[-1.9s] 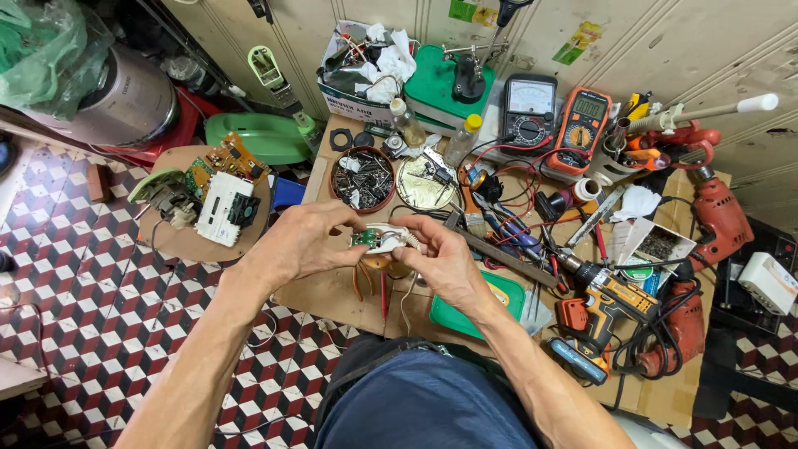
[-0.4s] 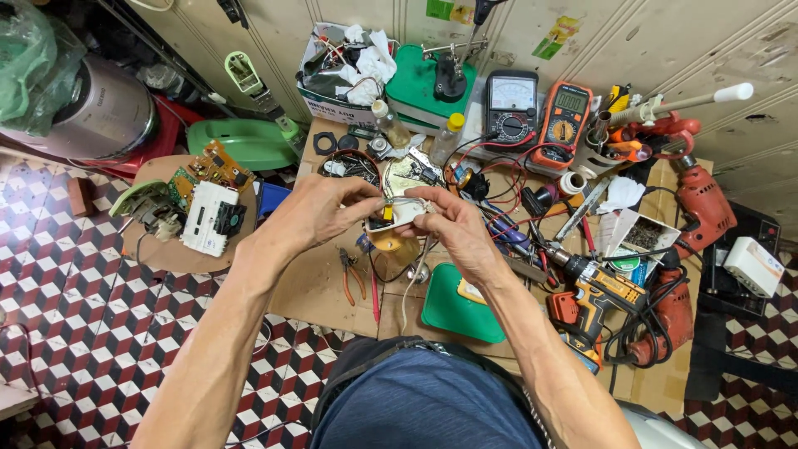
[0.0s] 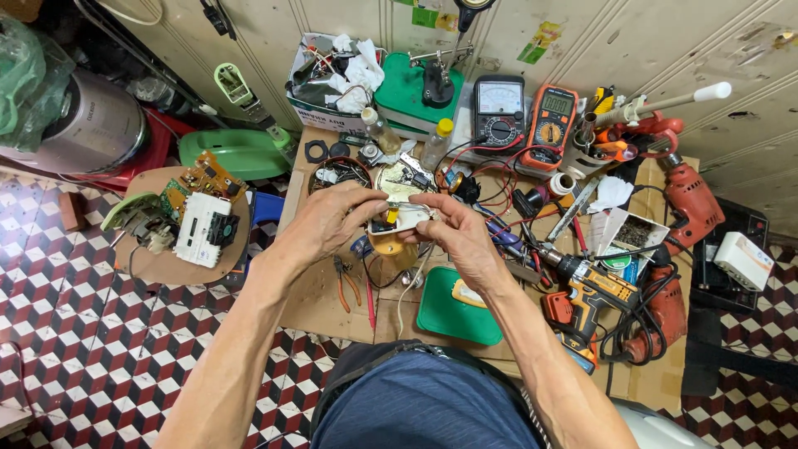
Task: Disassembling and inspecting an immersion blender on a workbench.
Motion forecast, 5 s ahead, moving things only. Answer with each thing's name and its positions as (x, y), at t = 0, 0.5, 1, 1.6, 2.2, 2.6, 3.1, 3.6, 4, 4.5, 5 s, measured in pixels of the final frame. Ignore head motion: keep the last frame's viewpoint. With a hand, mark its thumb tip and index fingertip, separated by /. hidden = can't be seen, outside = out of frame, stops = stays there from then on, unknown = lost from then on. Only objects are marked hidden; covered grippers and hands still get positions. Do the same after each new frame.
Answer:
yellow and white immersion blender body with cord: (398, 226) (397, 225) (420, 253) (426, 258) (424, 257) (425, 257) (424, 257) (422, 256) (419, 256) (411, 257) (401, 255)
left hand: (379, 210)/(383, 197) (383, 195)/(381, 196) (405, 227)/(410, 220) (409, 235)/(411, 230) (408, 239)/(412, 230) (410, 242)/(410, 234) (406, 242)/(408, 234) (408, 280)/(397, 239) (412, 276)/(399, 242) stops
right hand: (421, 225)/(410, 201) (422, 226)/(413, 200) (451, 264)/(441, 234) (458, 269)/(448, 239) (454, 268)/(444, 238) (454, 267)/(444, 238) (454, 267)/(444, 237) (454, 263)/(444, 235) (445, 266)/(441, 234) (433, 264)/(431, 242) (428, 259)/(424, 243)

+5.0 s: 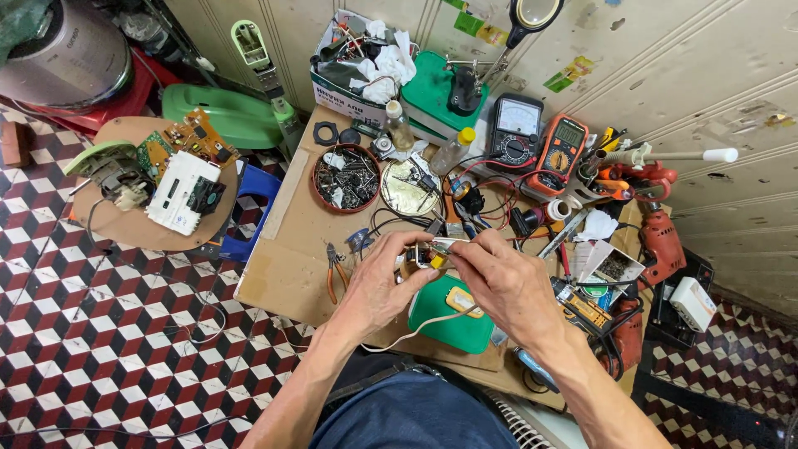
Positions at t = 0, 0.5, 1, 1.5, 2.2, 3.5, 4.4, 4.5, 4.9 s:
yellow and white immersion blender body with cord: (428, 256) (435, 250) (458, 261) (460, 291) (457, 296) (468, 285) (463, 285) (461, 284) (460, 297)
left hand: (433, 274)/(425, 237) (431, 271)/(417, 233) (455, 280)/(441, 239) (453, 311)/(440, 266) (452, 317)/(441, 272) (461, 304)/(455, 264) (459, 302)/(450, 261) (455, 303)/(449, 260) (455, 319)/(443, 275)
right hand: (456, 264)/(455, 248) (472, 243)/(472, 260) (502, 256)/(506, 275) (501, 294)/(493, 305) (487, 305)/(484, 312) (488, 279)/(490, 295) (483, 282)/(488, 300) (481, 282)/(485, 300) (479, 305)/(478, 300)

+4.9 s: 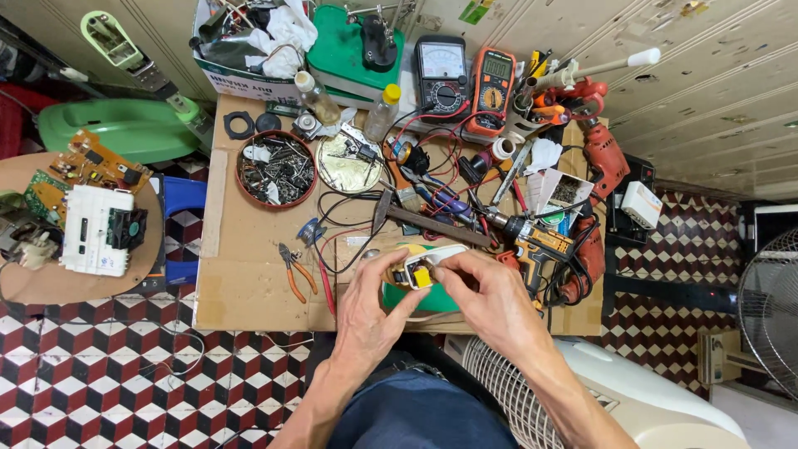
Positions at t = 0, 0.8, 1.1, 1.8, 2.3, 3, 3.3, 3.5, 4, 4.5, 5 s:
yellow and white immersion blender body with cord: (421, 269) (426, 279) (426, 281) (426, 283) (427, 284) (428, 244) (434, 242) (433, 245) (426, 249) (420, 248) (402, 244)
left hand: (422, 292)/(398, 252) (431, 304)/(408, 260) (432, 306)/(411, 261) (430, 311)/(411, 266) (430, 312)/(412, 266) (428, 259)/(432, 227) (427, 261)/(431, 229) (427, 264)/(429, 231) (422, 271)/(420, 227) (416, 267)/(410, 225) (403, 261)/(389, 222)
right hand: (442, 274)/(441, 266) (454, 274)/(454, 276) (455, 279)/(457, 283) (450, 282)/(452, 281) (450, 279)/(453, 278) (450, 231)/(450, 221) (453, 250)/(449, 230) (449, 250)/(448, 231) (445, 264)/(450, 246) (439, 266)/(441, 241) (429, 264)/(422, 238)

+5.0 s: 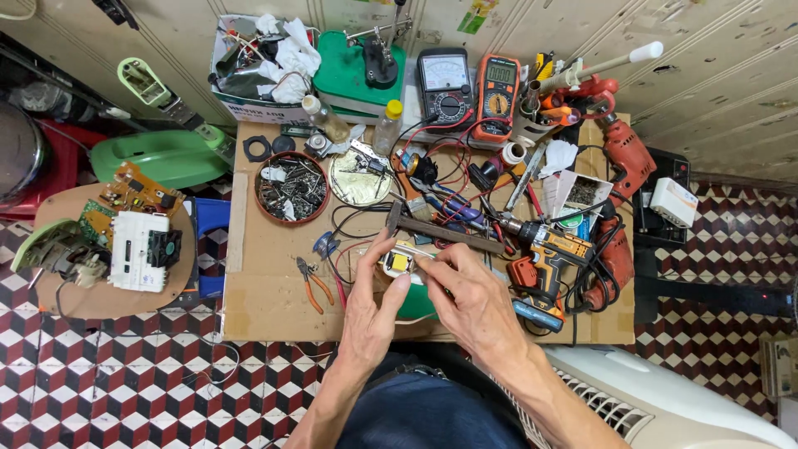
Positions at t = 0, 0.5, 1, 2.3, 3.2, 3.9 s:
left hand: (403, 278)/(390, 240) (410, 261)/(392, 231) (397, 260)/(379, 231) (400, 259)/(382, 228) (402, 259)/(387, 227) (390, 272)/(409, 261)
right hand: (429, 281)/(420, 256) (491, 288)/(467, 281) (501, 264)/(511, 232) (454, 286)/(460, 270) (461, 275)/(451, 284) (445, 284)/(433, 276)

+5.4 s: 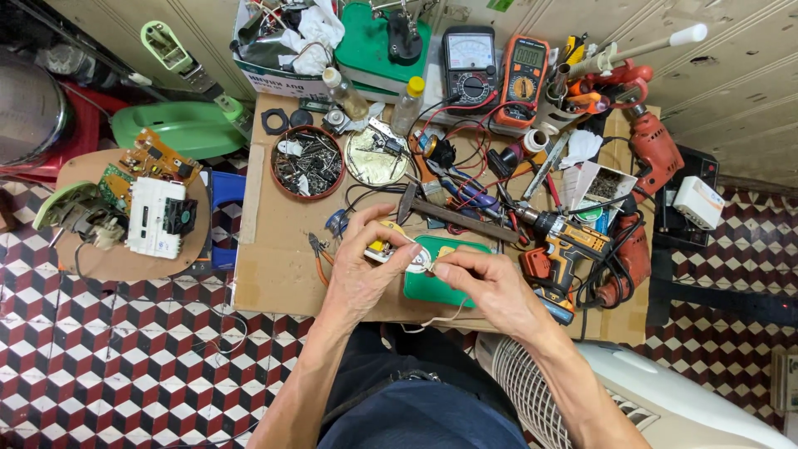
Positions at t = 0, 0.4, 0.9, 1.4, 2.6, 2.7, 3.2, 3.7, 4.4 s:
yellow and white immersion blender body with cord: (397, 253) (399, 254) (408, 250) (381, 242) (377, 224) (379, 223) (385, 230) (402, 229) (395, 227)
yellow blender cover with grey panel: (448, 253) (448, 253) (448, 253) (466, 240) (376, 231) (381, 232) (385, 236) (404, 232) (394, 224)
left hand: (415, 253)/(406, 243) (416, 253)/(407, 243) (431, 256)/(395, 197) (402, 240)/(361, 195) (399, 242)/(386, 202) (402, 244)/(391, 202) (402, 246)/(394, 205) (427, 246)/(412, 204) (424, 246)/(409, 206)
right hand: (439, 272)/(432, 273) (441, 270)/(433, 270) (475, 237)/(469, 234) (461, 250)/(474, 237) (404, 251)/(409, 208) (406, 252)/(407, 208) (408, 251)/(407, 209) (431, 254)/(428, 211) (429, 252)/(413, 212)

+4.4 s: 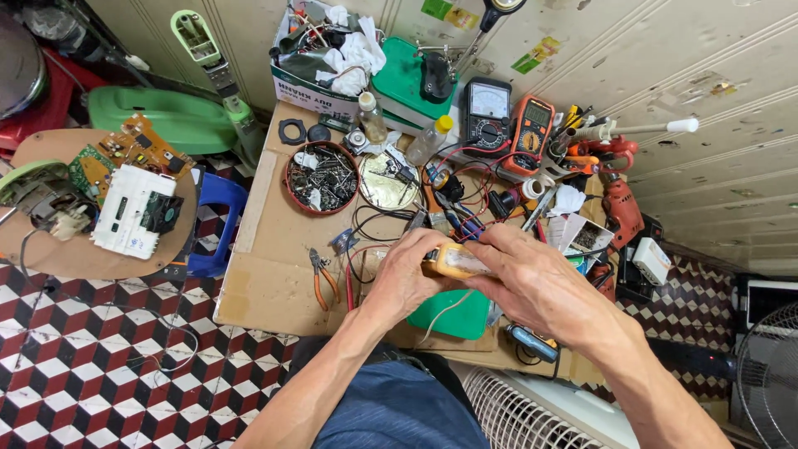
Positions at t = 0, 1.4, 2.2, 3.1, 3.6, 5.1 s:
yellow and white immersion blender body with cord: (439, 263) (440, 268) (435, 260) (473, 263) (474, 264) (462, 270)
yellow blender cover with grey panel: (465, 262) (459, 266) (457, 257) (500, 263) (500, 263) (485, 269)
left hand: (459, 285)/(451, 245) (452, 283)/(448, 250) (456, 288)/(453, 237) (481, 287)/(482, 251) (481, 289)/(483, 254) (465, 294)/(468, 250)
right hand: (478, 292)/(466, 252) (463, 291)/(451, 249) (461, 280)/(451, 240) (499, 285)/(496, 246) (500, 286)/(496, 244) (478, 290)/(475, 251)

